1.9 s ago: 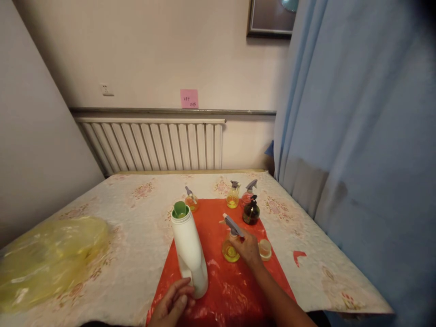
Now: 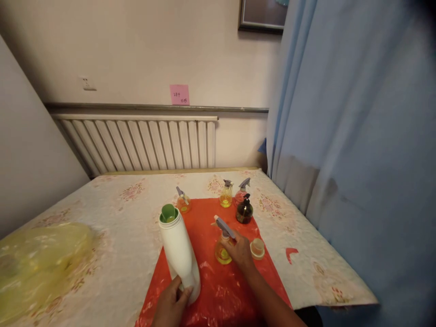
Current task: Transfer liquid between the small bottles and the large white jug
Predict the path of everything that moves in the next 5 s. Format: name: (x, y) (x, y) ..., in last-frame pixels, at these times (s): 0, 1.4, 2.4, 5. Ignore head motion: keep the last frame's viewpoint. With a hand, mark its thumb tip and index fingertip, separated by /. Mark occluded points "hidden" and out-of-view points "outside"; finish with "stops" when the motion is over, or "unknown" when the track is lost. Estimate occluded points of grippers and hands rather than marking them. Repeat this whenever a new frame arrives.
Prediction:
ribbed yellow spray bottle: (223, 252) (223, 252) (222, 253) (222, 212)
gray and pink spray head with tube: (224, 227) (223, 227) (223, 228) (222, 195)
right hand: (225, 238)/(224, 235) (225, 240)/(224, 235) (224, 243)/(224, 233) (227, 217)/(227, 212)

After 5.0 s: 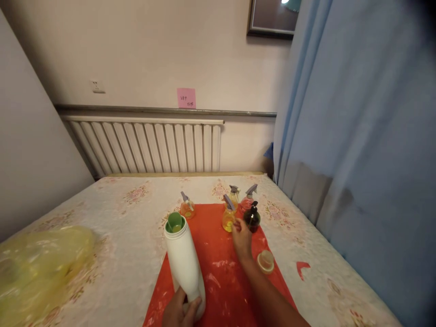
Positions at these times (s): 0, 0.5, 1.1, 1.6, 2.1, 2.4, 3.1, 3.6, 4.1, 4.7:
large white jug with green spout: hidden (181, 266) (167, 260) (155, 249) (187, 257) (188, 266) stops
right hand: (234, 225)/(234, 219) (222, 277)/(217, 273) (216, 296)/(214, 282) (216, 296)/(214, 282) (217, 296)/(213, 282) (217, 296)/(214, 284) (217, 295)/(215, 288) (221, 293)/(215, 283) (217, 288)/(212, 278) (207, 282)/(201, 265)

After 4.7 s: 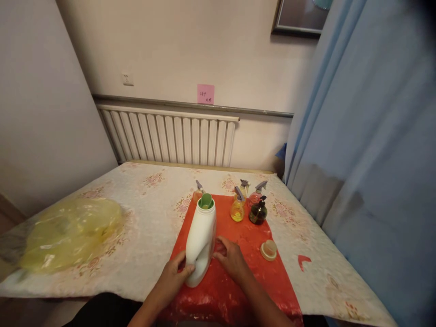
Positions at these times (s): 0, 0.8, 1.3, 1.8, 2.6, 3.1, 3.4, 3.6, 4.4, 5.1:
large white jug with green spout: (202, 241) (194, 242) (185, 237) (203, 231) (199, 235) (196, 229) stops
ribbed yellow spray bottle: (237, 211) (237, 211) (237, 211) (237, 211) (237, 210) (238, 210) (238, 210) (238, 217) (224, 303) (224, 292)
gray and pink spray head with tube: (238, 193) (238, 193) (238, 193) (238, 193) (238, 193) (241, 191) (242, 191) (244, 194) (209, 256) (216, 239)
left hand: (195, 264)/(198, 251) (190, 260)/(192, 259) (182, 257)/(185, 250) (207, 256)/(207, 244) (203, 257)/(203, 247) unknown
right hand: (217, 254)/(212, 240) (217, 275)/(212, 264) (218, 275)/(213, 265) (219, 276)/(213, 265) (234, 219)/(235, 214) unknown

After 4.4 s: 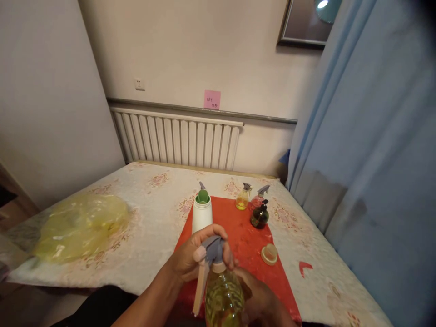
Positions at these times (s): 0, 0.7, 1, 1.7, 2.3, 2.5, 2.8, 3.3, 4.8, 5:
ribbed yellow spray bottle: (224, 299) (222, 288) (222, 288) (224, 275) (222, 277) (221, 280) (221, 274) (214, 286) (227, 229) (225, 209)
gray and pink spray head with tube: (212, 251) (216, 236) (213, 237) (215, 230) (214, 230) (216, 231) (213, 229) (205, 245) (159, 210) (160, 212)
left hand: (213, 249)/(225, 238) (216, 248)/(225, 232) (224, 253)/(224, 238) (225, 243)/(225, 230) (219, 244)/(224, 230) (203, 243)/(211, 221) (191, 237)/(198, 236) (213, 250)/(224, 227) (162, 212)/(164, 204) (168, 216)/(167, 213)
right hand: outside/(214, 285) (228, 309)/(213, 262) (225, 308)/(213, 262) (224, 294)/(216, 249) (223, 298)/(216, 247) (227, 304)/(217, 249) (227, 299)/(217, 247) (220, 313)/(208, 265) (231, 242)/(229, 214) (230, 222)/(226, 199)

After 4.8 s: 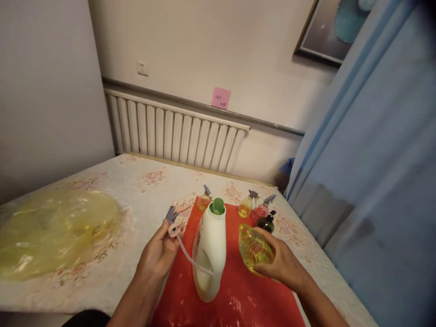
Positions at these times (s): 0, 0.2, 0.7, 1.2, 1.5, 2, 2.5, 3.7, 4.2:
ribbed yellow spray bottle: (255, 250) (251, 225) (245, 211) (242, 209) (240, 209) (241, 208) (241, 207) (240, 202) (239, 201)
gray and pink spray head with tube: (173, 222) (173, 224) (176, 238) stops
left hand: (170, 221)/(173, 211) (174, 225)/(174, 221) (176, 239)/(176, 225) (173, 237)/(176, 225) (173, 237)/(177, 226) (173, 237)/(177, 228) (173, 236)/(177, 225) (173, 236)/(177, 229) (173, 236)/(176, 230)
right hand: (256, 264)/(249, 229) (253, 240)/(246, 211) (246, 223)/(241, 198) (246, 221)/(238, 197) (246, 220)/(237, 197) (249, 219)/(237, 197) (249, 215)/(236, 195) (247, 211)/(235, 191) (248, 208)/(233, 191)

